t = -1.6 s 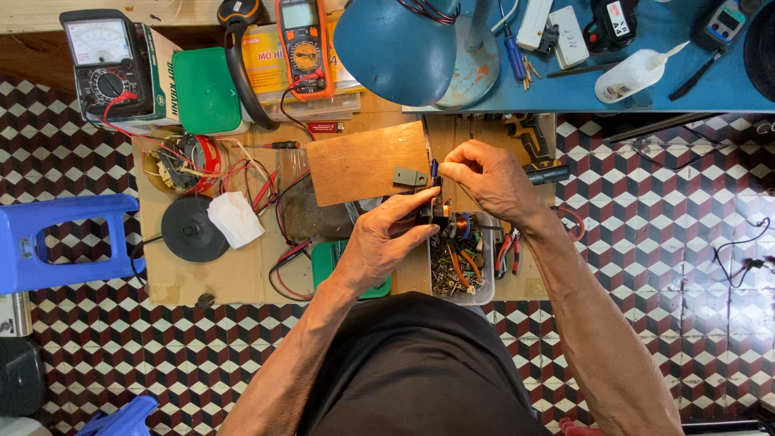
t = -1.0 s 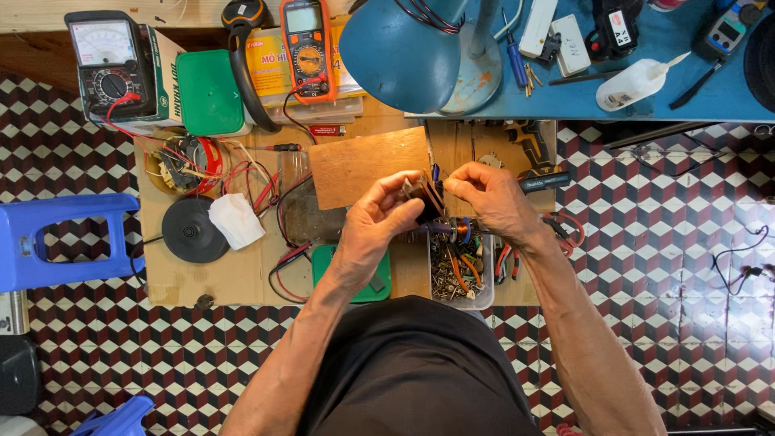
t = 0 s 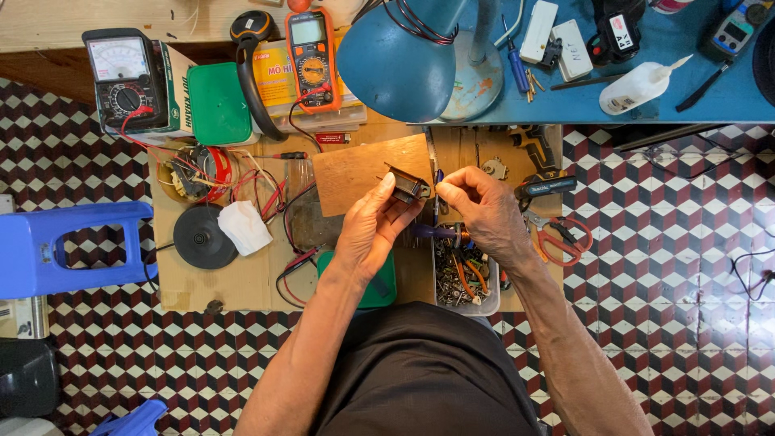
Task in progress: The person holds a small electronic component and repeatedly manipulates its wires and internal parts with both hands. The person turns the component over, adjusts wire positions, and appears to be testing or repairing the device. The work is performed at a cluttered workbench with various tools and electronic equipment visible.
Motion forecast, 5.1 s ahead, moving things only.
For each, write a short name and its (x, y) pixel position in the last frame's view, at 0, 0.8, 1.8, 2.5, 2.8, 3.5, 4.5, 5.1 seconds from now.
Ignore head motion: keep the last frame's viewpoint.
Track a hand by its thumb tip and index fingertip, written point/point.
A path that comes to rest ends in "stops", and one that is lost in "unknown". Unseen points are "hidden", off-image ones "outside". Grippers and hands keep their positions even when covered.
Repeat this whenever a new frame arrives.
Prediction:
small black transformer bobbin: (407, 185) (413, 181) (417, 198) (421, 213) (421, 211) (424, 220) (397, 190) (401, 191)
thin copper wire: (437, 189) (434, 192) (436, 192) (427, 189) (430, 189) (431, 191) (440, 211) (448, 200)
left hand: (384, 180)/(401, 181) (400, 177)/(398, 170) (421, 199)/(405, 175) (422, 226)/(421, 198) (421, 228)/(422, 196) (422, 237)/(423, 206) (384, 185)/(387, 182) (389, 186)/(391, 184)
right hand: (443, 188)/(441, 191) (442, 193)/(441, 199) (440, 191)/(448, 190) (427, 191)/(440, 187) (434, 189)/(442, 180) (432, 187)/(441, 184) (444, 210)/(449, 217) (455, 201)/(453, 206)

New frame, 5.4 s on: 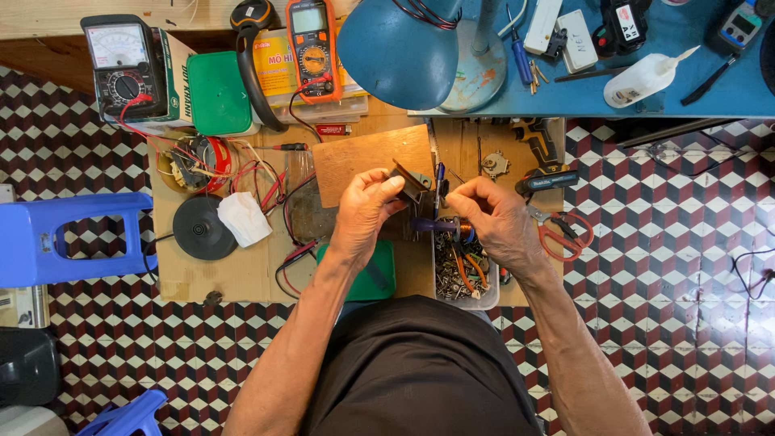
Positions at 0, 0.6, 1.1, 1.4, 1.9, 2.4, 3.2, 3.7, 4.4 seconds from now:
small black transformer bobbin: (408, 184) (418, 197) (423, 206) (422, 206) (421, 211) (425, 210) (419, 184) stops
thin copper wire: (446, 199) (430, 183) (425, 174) (426, 176) (428, 182) (434, 184) (443, 198) (444, 195) (441, 190)
left hand: (395, 182)/(392, 173) (424, 205)/(412, 182) (425, 215)/(417, 190) (423, 218)/(415, 193) (415, 224)/(421, 194) (422, 225)/(425, 195) (402, 178)/(407, 174) (406, 177)/(409, 173) (419, 185)/(406, 170)
right hand: (453, 199)/(452, 204) (436, 183)/(442, 193) (429, 172)/(436, 178) (433, 172)/(439, 177) (431, 180)/(440, 179) (441, 180)/(445, 183) (449, 198)/(445, 204) (451, 194)/(445, 199) (448, 190)/(448, 195)

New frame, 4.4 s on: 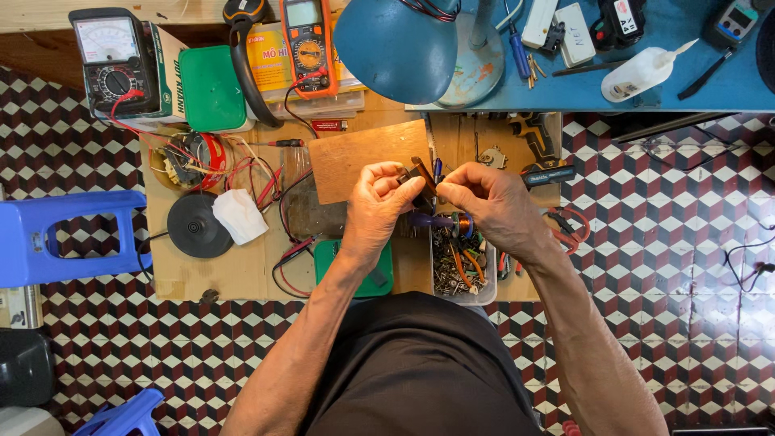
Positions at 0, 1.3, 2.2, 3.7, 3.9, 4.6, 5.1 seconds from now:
small black transformer bobbin: (419, 182) (423, 203) (425, 211) (427, 220) (427, 219) (427, 217) (431, 213)
thin copper wire: (437, 189) (436, 186) (438, 169) (434, 187) (432, 189) (434, 188) (438, 183)
left hand: (415, 184)/(401, 168) (426, 212)/(418, 185) (422, 223)/(425, 190) (427, 236)/(426, 205) (426, 236)/(425, 205) (437, 226)/(423, 195) (434, 223)/(425, 194)
right hand: (445, 189)/(444, 193) (440, 183)/(454, 195) (442, 162)/(448, 172) (439, 182)/(440, 195) (438, 184)/(436, 196) (441, 181)/(437, 196) (444, 178)/(441, 190)

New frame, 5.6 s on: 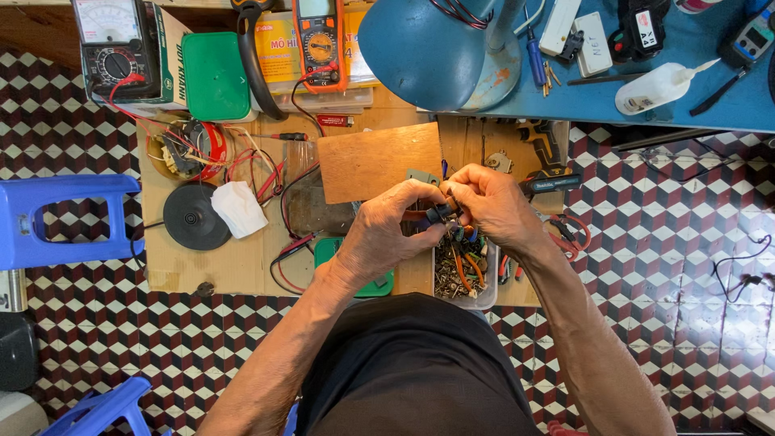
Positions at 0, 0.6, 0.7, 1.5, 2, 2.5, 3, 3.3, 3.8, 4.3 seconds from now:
small black transformer bobbin: (441, 213) (439, 211) (439, 210) (433, 205) (422, 182) (423, 179) (427, 172) (434, 168) (435, 163) (437, 174)
thin copper wire: (444, 188) (444, 186) (444, 186) (443, 185) (445, 188) (446, 183) (455, 173) (456, 179) (460, 178) (463, 177)
left hand: (445, 228)/(442, 198) (444, 227)/(440, 198) (444, 227)/(441, 196) (438, 221)/(426, 186) (405, 179)/(407, 164) (406, 176)/(409, 167) (413, 175)/(418, 164) (426, 168)/(419, 159) (435, 170)/(419, 152) (443, 182)/(425, 156)
right hand: (450, 184)/(445, 195) (447, 184)/(446, 193) (449, 183)/(445, 193) (450, 180)/(447, 191) (452, 185)/(447, 194) (453, 181)/(447, 189) (467, 171)/(458, 178) (466, 179)/(462, 186) (467, 175)/(463, 183) (468, 174)/(472, 186)

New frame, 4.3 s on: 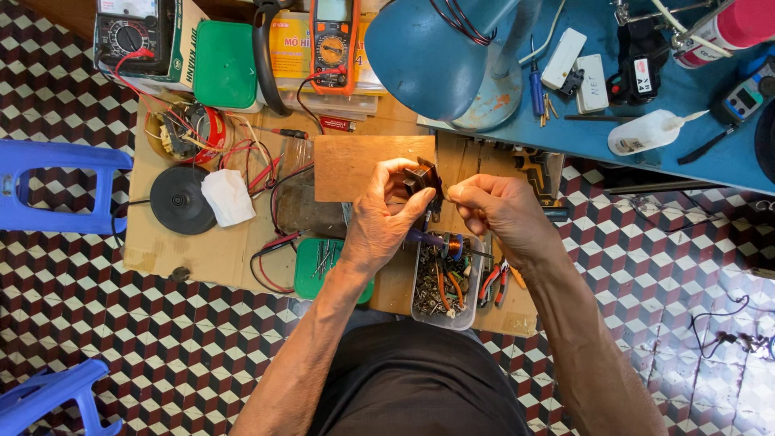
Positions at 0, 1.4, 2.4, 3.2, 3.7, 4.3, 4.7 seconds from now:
small black transformer bobbin: (424, 185) (428, 232) (423, 209) (411, 189) (412, 187) (422, 192) (425, 209)
thin copper wire: (448, 193) (438, 188) (441, 208) (450, 204) (443, 207) (445, 192) (439, 194)
left hand: (428, 193)/(415, 166) (432, 246)/(436, 198) (415, 213)/(414, 178) (396, 184)/(405, 176) (410, 188)/(398, 170) (427, 202)/(417, 173) (430, 223)/(432, 182)
right hand: (453, 190)/(456, 202) (445, 184)/(445, 183) (444, 208)/(440, 216) (457, 204)/(453, 212) (451, 206)/(448, 217) (453, 191)/(451, 204) (447, 191)/(452, 209)

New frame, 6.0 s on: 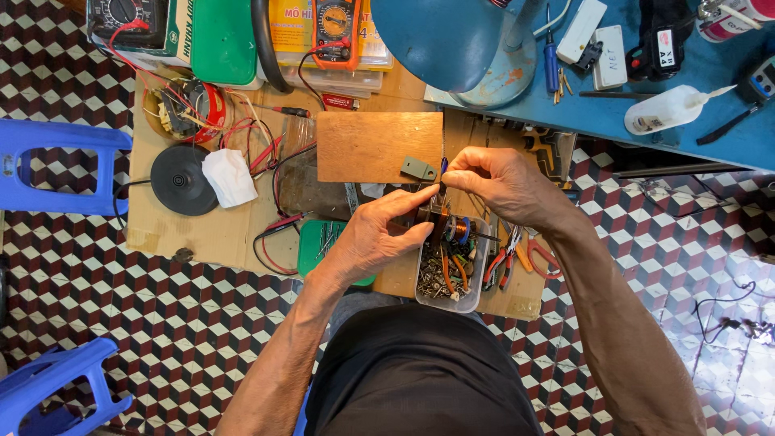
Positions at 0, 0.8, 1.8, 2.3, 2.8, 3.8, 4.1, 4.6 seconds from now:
small black transformer bobbin: (431, 218) (433, 220) (434, 220) (437, 221) (432, 202) (402, 173) stops
thin copper wire: (442, 182) (447, 179) (450, 197) (450, 180) (442, 189) (425, 192) (422, 185) (431, 177)
left hand: (431, 229)/(438, 186) (433, 235)/(444, 192) (433, 237)/(444, 196) (435, 237)/(445, 202) (425, 217)/(421, 180) (381, 169)/(393, 159) (380, 166)/(389, 164) (389, 166)/(396, 154)
right hand: (449, 177)/(448, 180) (455, 174)/(454, 182) (456, 194)/(453, 207) (460, 179)/(458, 186) (448, 189)/(439, 202) (433, 193)/(422, 195) (431, 184)/(421, 187) (438, 176)/(429, 178)

